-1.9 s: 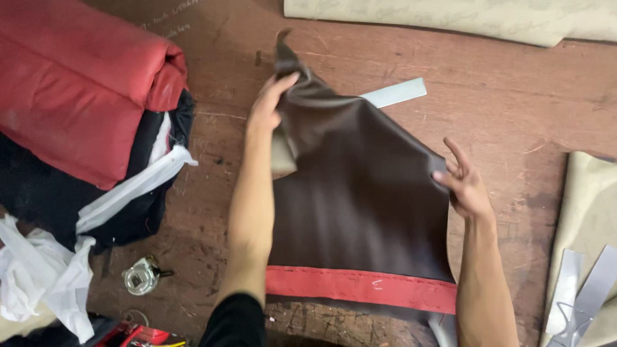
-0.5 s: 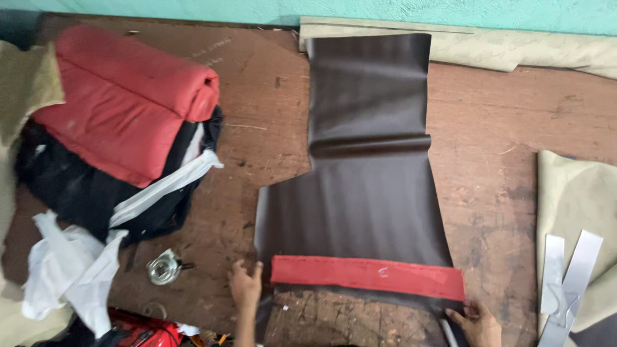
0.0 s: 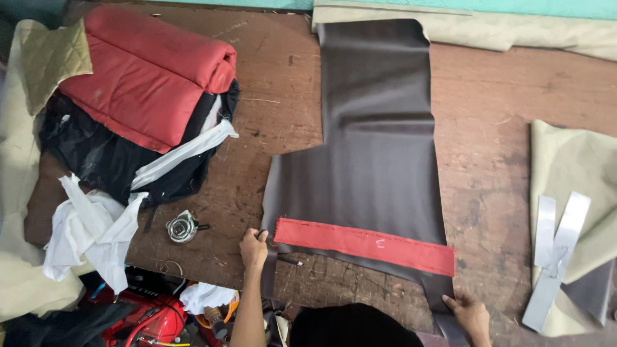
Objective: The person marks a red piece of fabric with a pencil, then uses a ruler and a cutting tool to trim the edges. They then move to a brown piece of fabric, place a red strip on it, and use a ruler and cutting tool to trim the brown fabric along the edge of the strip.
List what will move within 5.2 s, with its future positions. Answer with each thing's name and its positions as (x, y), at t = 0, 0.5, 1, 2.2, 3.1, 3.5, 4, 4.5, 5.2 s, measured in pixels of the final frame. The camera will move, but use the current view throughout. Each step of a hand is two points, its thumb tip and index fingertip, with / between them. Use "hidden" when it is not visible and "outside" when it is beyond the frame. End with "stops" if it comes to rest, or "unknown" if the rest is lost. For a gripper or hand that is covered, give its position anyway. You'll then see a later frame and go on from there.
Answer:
dark brown leather sheet: (371, 164) (359, 176) (358, 171) (359, 186) stops
red fabric strip: (365, 245) (364, 244) (367, 243) (356, 246) (351, 249) (352, 250) (361, 250) (363, 251) (350, 247)
black pencil: (289, 260) (289, 260) (237, 254) (219, 199) stops
long metal bar with handle: (557, 261) (557, 261) (557, 261) (557, 261) (557, 261) (557, 261) (557, 261) (557, 261) (548, 252)
left hand: (266, 232)/(258, 234) (272, 251)/(263, 253) (228, 225)/(229, 219) (275, 233)/(266, 228) (271, 235)/(264, 232) (271, 235)/(263, 233) (271, 237)/(262, 233) (267, 236)/(264, 230) (317, 251)/(310, 240)
right hand: (442, 292)/(451, 291) (443, 299)/(449, 302) (441, 297)/(448, 300) (443, 265)/(450, 265) (438, 266)/(446, 266) (441, 264)/(447, 265) (444, 265)/(451, 267) (442, 264)/(450, 266) (533, 273)/(539, 271)

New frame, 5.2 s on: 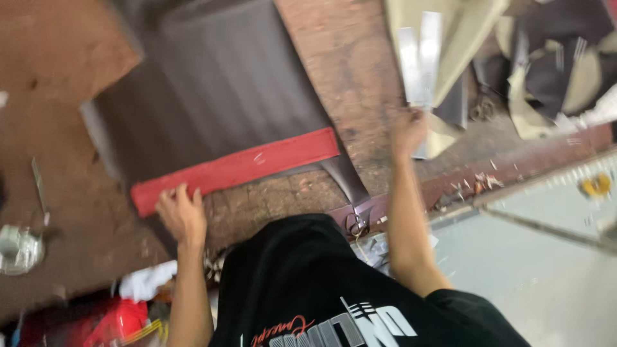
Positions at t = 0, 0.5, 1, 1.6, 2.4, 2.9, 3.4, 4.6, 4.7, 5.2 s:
red fabric strip: (237, 170) (243, 171) (244, 167) (242, 172) (231, 178) (226, 179) (221, 182) (233, 174) stops
long metal bar with handle: (425, 85) (439, 135) (346, 157) (209, 189) (206, 188) (207, 185) (210, 185) (218, 179) stops
left hand: (202, 191)/(187, 184) (157, 222)/(147, 227) (148, 204)/(136, 206) (142, 205)/(140, 207) (141, 212)/(132, 208) (141, 210)/(130, 208) (123, 217)/(115, 215) (142, 186)/(140, 182) (141, 188)/(137, 184) (125, 185)/(134, 184)
right hand: (409, 111)/(414, 107) (428, 94)/(433, 83) (399, 121)/(386, 110) (223, 184)/(219, 181) (213, 187)/(207, 185) (212, 186)/(203, 185) (214, 188)/(202, 186) (331, 145)/(336, 139) stops

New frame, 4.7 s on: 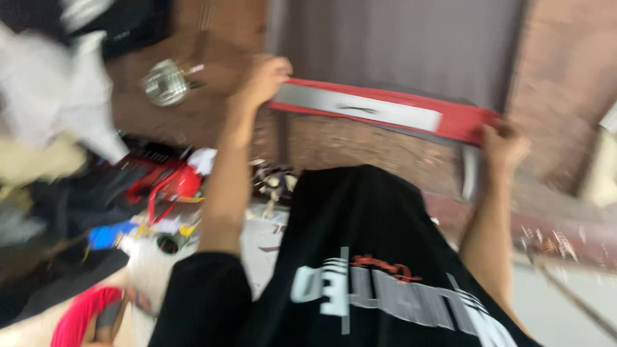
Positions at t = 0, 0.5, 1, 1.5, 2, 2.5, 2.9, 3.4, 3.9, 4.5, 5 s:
red fabric strip: (384, 109) (382, 110) (383, 108) (384, 105) (387, 104) (393, 106) (403, 108) (391, 107) (400, 110) (395, 108) (400, 108)
left hand: (286, 78)/(284, 73) (272, 68)/(280, 71) (274, 69)/(281, 71) (276, 69)/(281, 71) (280, 70)/(285, 69) (443, 122)/(454, 112) (488, 130)/(506, 114) (488, 126)/(492, 109) (490, 129)/(503, 110) (492, 125)/(504, 111) (492, 131)/(505, 105)
right hand: (489, 126)/(498, 123) (486, 123)/(498, 122) (487, 124)/(502, 122) (489, 122)/(501, 121) (494, 125)/(504, 120) (494, 126)/(504, 122) (503, 128)/(510, 123) (499, 125)/(504, 120) (499, 137)/(507, 129) (498, 137)/(506, 114) (510, 141)/(528, 119)

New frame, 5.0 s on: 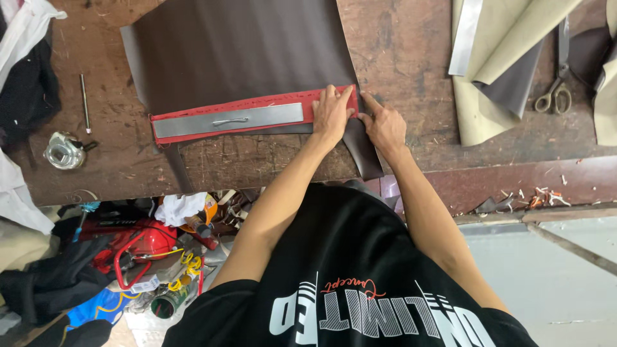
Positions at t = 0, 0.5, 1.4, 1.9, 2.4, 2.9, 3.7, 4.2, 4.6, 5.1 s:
red fabric strip: (255, 116) (254, 115) (251, 116) (246, 116) (241, 120) (241, 120) (255, 114) stops
short metal bar: (466, 36) (466, 36) (469, 12) (466, 21) (297, 102) (301, 113) (314, 108) stops
left hand: (353, 112)/(351, 86) (354, 109)/(352, 85) (351, 109)/(347, 91) (361, 120)/(347, 98) (365, 125)/(362, 112) (376, 143)/(376, 131) (281, 124)/(275, 99) (286, 124)/(278, 100) stops
right hand: (360, 115)/(366, 91) (404, 154)/(411, 137) (448, 53)/(477, 37) (456, 49)/(462, 44) (328, 112)/(312, 89) (328, 122)/(313, 100) (357, 109)/(365, 103) stops

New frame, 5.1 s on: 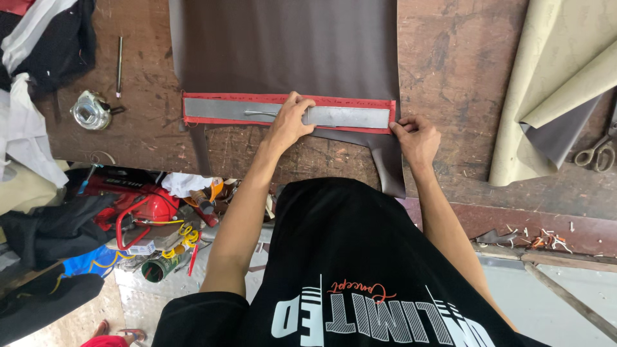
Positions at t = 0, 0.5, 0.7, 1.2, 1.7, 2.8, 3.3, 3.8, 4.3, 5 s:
red fabric strip: (289, 112) (289, 112) (290, 113) (356, 123) stops
large metal scissors: (607, 141) (607, 141) (607, 141) (607, 141) (607, 141) (607, 141) outside outside outside (472, 163)
left hand: (314, 126)/(314, 105) (313, 127)/(314, 105) (314, 127)/(314, 104) (352, 163)/(349, 149) (378, 171)/(388, 157) (408, 155)/(402, 138) (410, 163)/(398, 144) (403, 165)/(393, 149) (403, 165)/(394, 151) (403, 167)/(397, 156)
right hand: (393, 125)/(402, 123) (393, 124)/(402, 124) (393, 125)/(402, 124) (399, 144)/(408, 136) (400, 161)/(413, 154) (607, 167)/outside (612, 160)/outside (588, 156)/(605, 150) outside (502, 164)/(499, 156)

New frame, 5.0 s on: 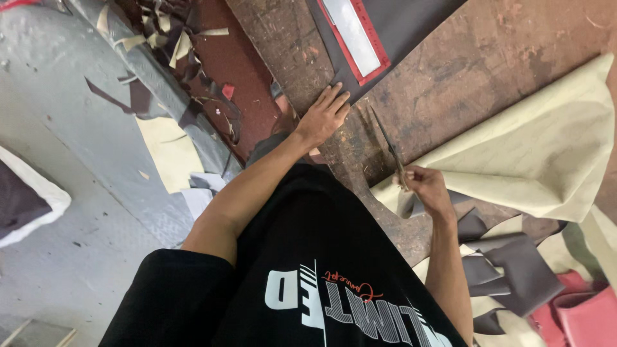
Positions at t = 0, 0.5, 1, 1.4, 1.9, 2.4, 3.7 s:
large metal scissors: (393, 152) (376, 127) (374, 124) (376, 124) (374, 116) (372, 108) (355, 72)
right hand: (397, 180)/(399, 176) (382, 157)/(384, 151) (377, 157)/(379, 153) (380, 155)/(383, 151) (381, 148)/(383, 142) (379, 139)/(381, 135) (364, 110)/(367, 108)

